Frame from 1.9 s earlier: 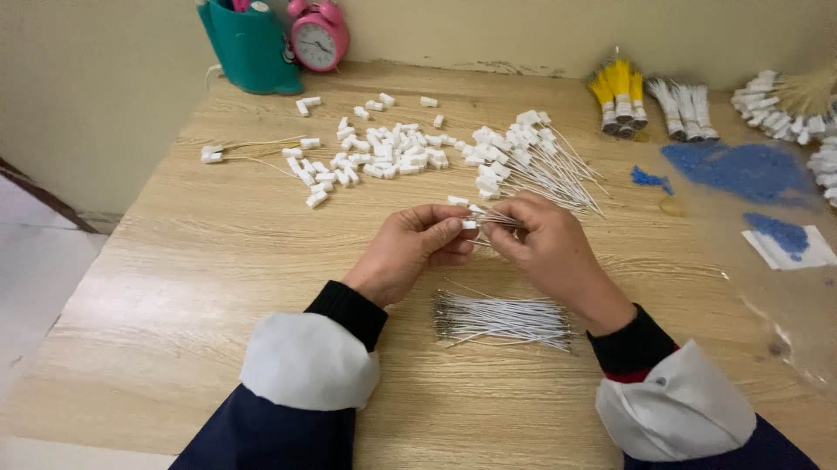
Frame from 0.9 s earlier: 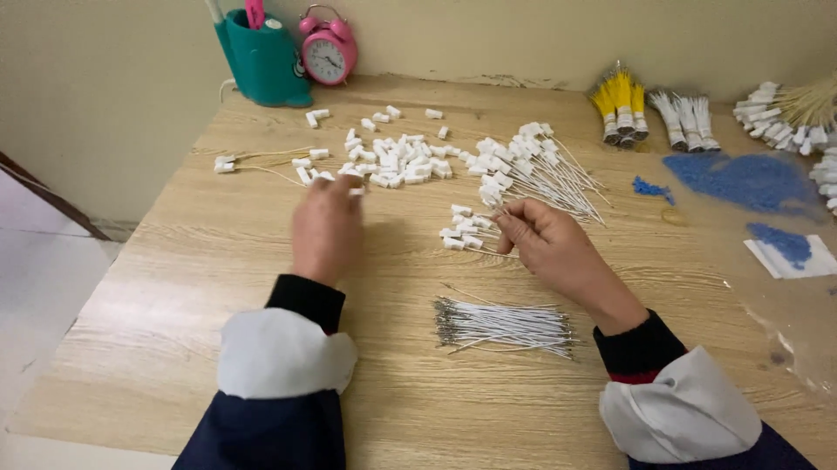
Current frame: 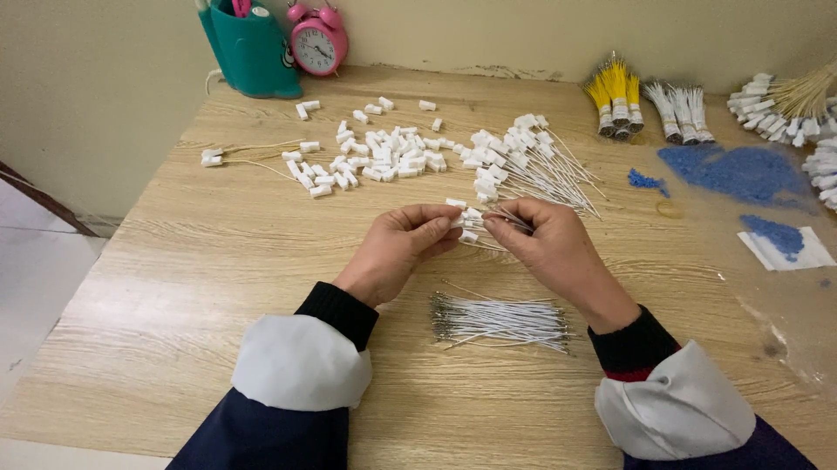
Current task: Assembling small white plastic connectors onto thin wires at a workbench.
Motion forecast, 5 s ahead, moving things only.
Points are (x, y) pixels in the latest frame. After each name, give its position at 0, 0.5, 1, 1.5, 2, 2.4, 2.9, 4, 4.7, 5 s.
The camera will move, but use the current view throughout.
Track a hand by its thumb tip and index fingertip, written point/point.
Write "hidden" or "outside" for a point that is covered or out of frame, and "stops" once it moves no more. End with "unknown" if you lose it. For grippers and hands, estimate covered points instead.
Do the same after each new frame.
small bunch of thin white wires: (507, 218) (507, 218) (505, 222) (506, 218) (508, 220) (503, 225) (498, 225) (492, 225) (495, 211) (490, 219)
white plastic connector: (320, 191) (320, 191) (320, 191) (320, 191) (320, 191) (320, 191) (320, 191) (320, 191) (384, 206) (413, 212)
left hand: (451, 222)/(459, 209) (451, 223)/(455, 205) (456, 227)/(456, 205) (452, 226)/(453, 204) (450, 224)/(451, 202) (457, 229)/(456, 205) (458, 229)/(456, 206) (458, 228)/(457, 206) (332, 199)/(334, 199) (389, 202)/(404, 191)

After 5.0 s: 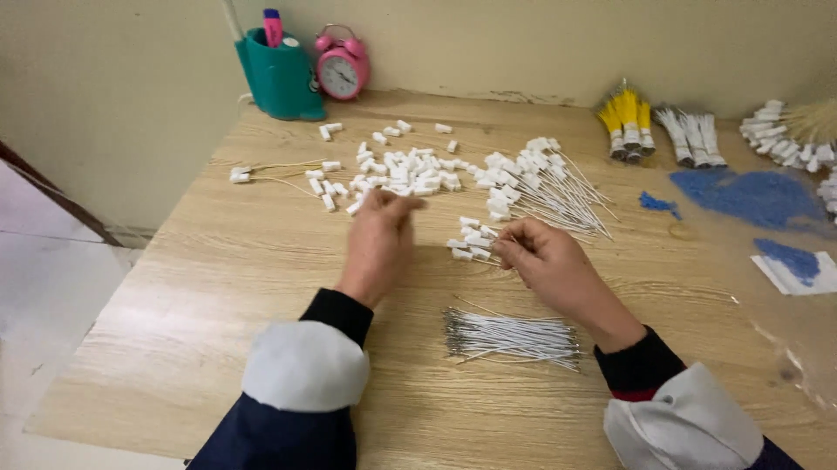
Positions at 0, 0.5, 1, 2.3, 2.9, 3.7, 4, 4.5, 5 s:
white plastic connector: (431, 230) (481, 243) (484, 245) (464, 234) (475, 237) hidden hidden hidden hidden
left hand: (408, 219)/(422, 209) (470, 244)/(475, 236) (477, 246)/(482, 236) (454, 220)/(454, 229) (468, 225)/(464, 238) (387, 210)/(378, 190) (354, 214)/(357, 204) (466, 236)/(471, 215) (473, 236)/(475, 238)

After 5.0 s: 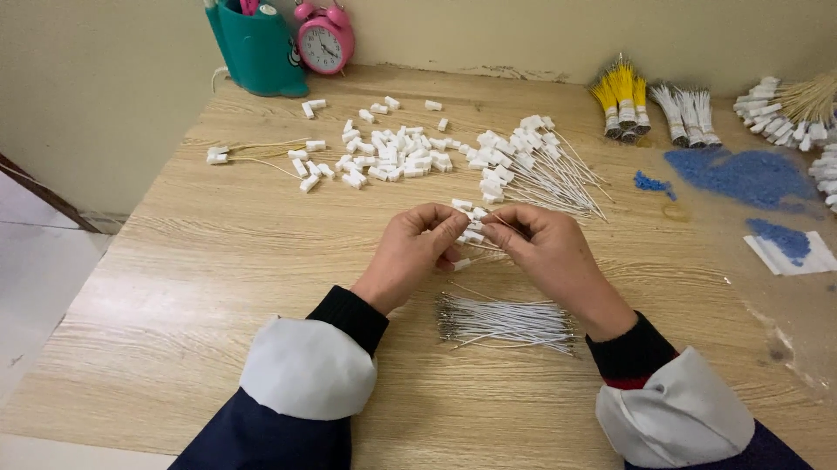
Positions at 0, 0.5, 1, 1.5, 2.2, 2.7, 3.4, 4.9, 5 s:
white plastic connector: hidden (451, 212) (456, 210) (461, 210) (464, 217) (463, 217) (469, 219) hidden hidden
left hand: (465, 218)/(467, 221) (443, 209)/(452, 197) (445, 211)/(450, 199) (449, 214)/(453, 198) (453, 215)/(455, 207) (452, 212)/(455, 207) (460, 217)/(460, 211) (431, 212)/(432, 191) (434, 211)/(441, 190)

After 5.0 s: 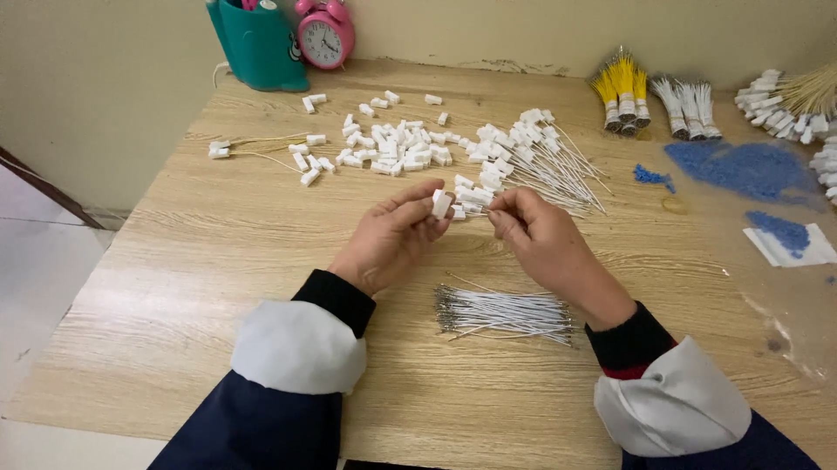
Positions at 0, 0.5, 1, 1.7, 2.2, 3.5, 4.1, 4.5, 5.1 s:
small bunch of thin white wires: (493, 210) (487, 212) (486, 216) (476, 223) (488, 216) (487, 215) (485, 219) (482, 223) hidden
white plastic connector: (441, 202) (452, 211) (443, 213) (448, 221) (471, 216) (462, 214) (466, 219) (468, 221) (484, 220)
left hand: (434, 204)/(440, 184) (443, 205)/(449, 195) (449, 214)/(452, 195) (470, 236)/(464, 195) (463, 214)/(473, 212) (451, 212)/(460, 205) (455, 215)/(461, 210) (459, 217)/(461, 214) (435, 205)/(438, 203)
right hand: (492, 217)/(490, 211) (487, 216)/(484, 214) (484, 217)/(483, 213) (472, 222)/(468, 218) (482, 214)/(479, 206) (493, 217)/(491, 213) (489, 220)/(489, 222) (483, 224)/(484, 225) (494, 227)/(497, 219)

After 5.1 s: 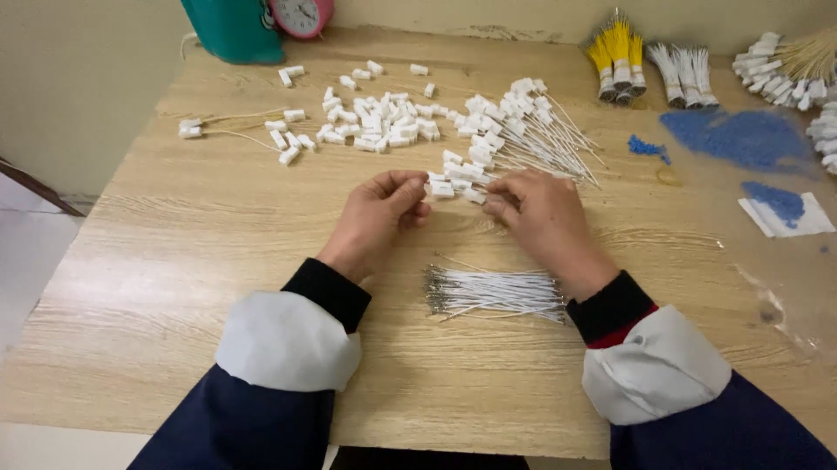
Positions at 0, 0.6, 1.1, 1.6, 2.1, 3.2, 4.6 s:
thick bunch of metal-tipped white wires: hidden hidden (464, 247) (477, 234) (515, 175) (476, 161) (500, 154)
left hand: (422, 181)/(426, 179) (464, 252)/(444, 204) (464, 281)/(452, 236) (459, 246)/(448, 237) (475, 290)/(467, 275) (389, 177)/(400, 153) (423, 180)/(434, 167)
right hand: (484, 204)/(487, 195) (479, 296)/(494, 287) (482, 257)/(477, 253) (470, 252)/(465, 238) (511, 191)/(511, 214) (489, 192)/(492, 194) (500, 178)/(509, 191)

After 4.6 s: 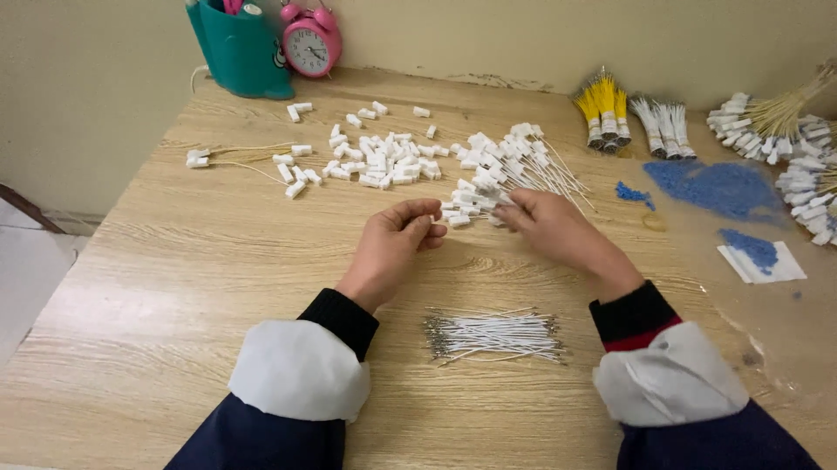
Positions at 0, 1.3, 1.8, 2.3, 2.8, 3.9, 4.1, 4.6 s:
thick bunch of metal-tipped white wires: (501, 197) (485, 221) (495, 218) (495, 222) (497, 224) (487, 226) (487, 224) (501, 211)
left hand: (427, 218)/(437, 206) (460, 232)/(465, 209) (448, 216)/(444, 208) (442, 212)/(440, 210) (440, 211)/(438, 211) (458, 221)/(451, 222) (459, 220)/(453, 222) (300, 188)/(294, 175)
right hand: (500, 219)/(508, 232) (471, 234)/(472, 235) (484, 235)/(487, 234) (485, 236)/(484, 237) (483, 237)/(486, 236) (479, 236)/(480, 233) (481, 236)/(478, 235) (493, 219)/(500, 228)

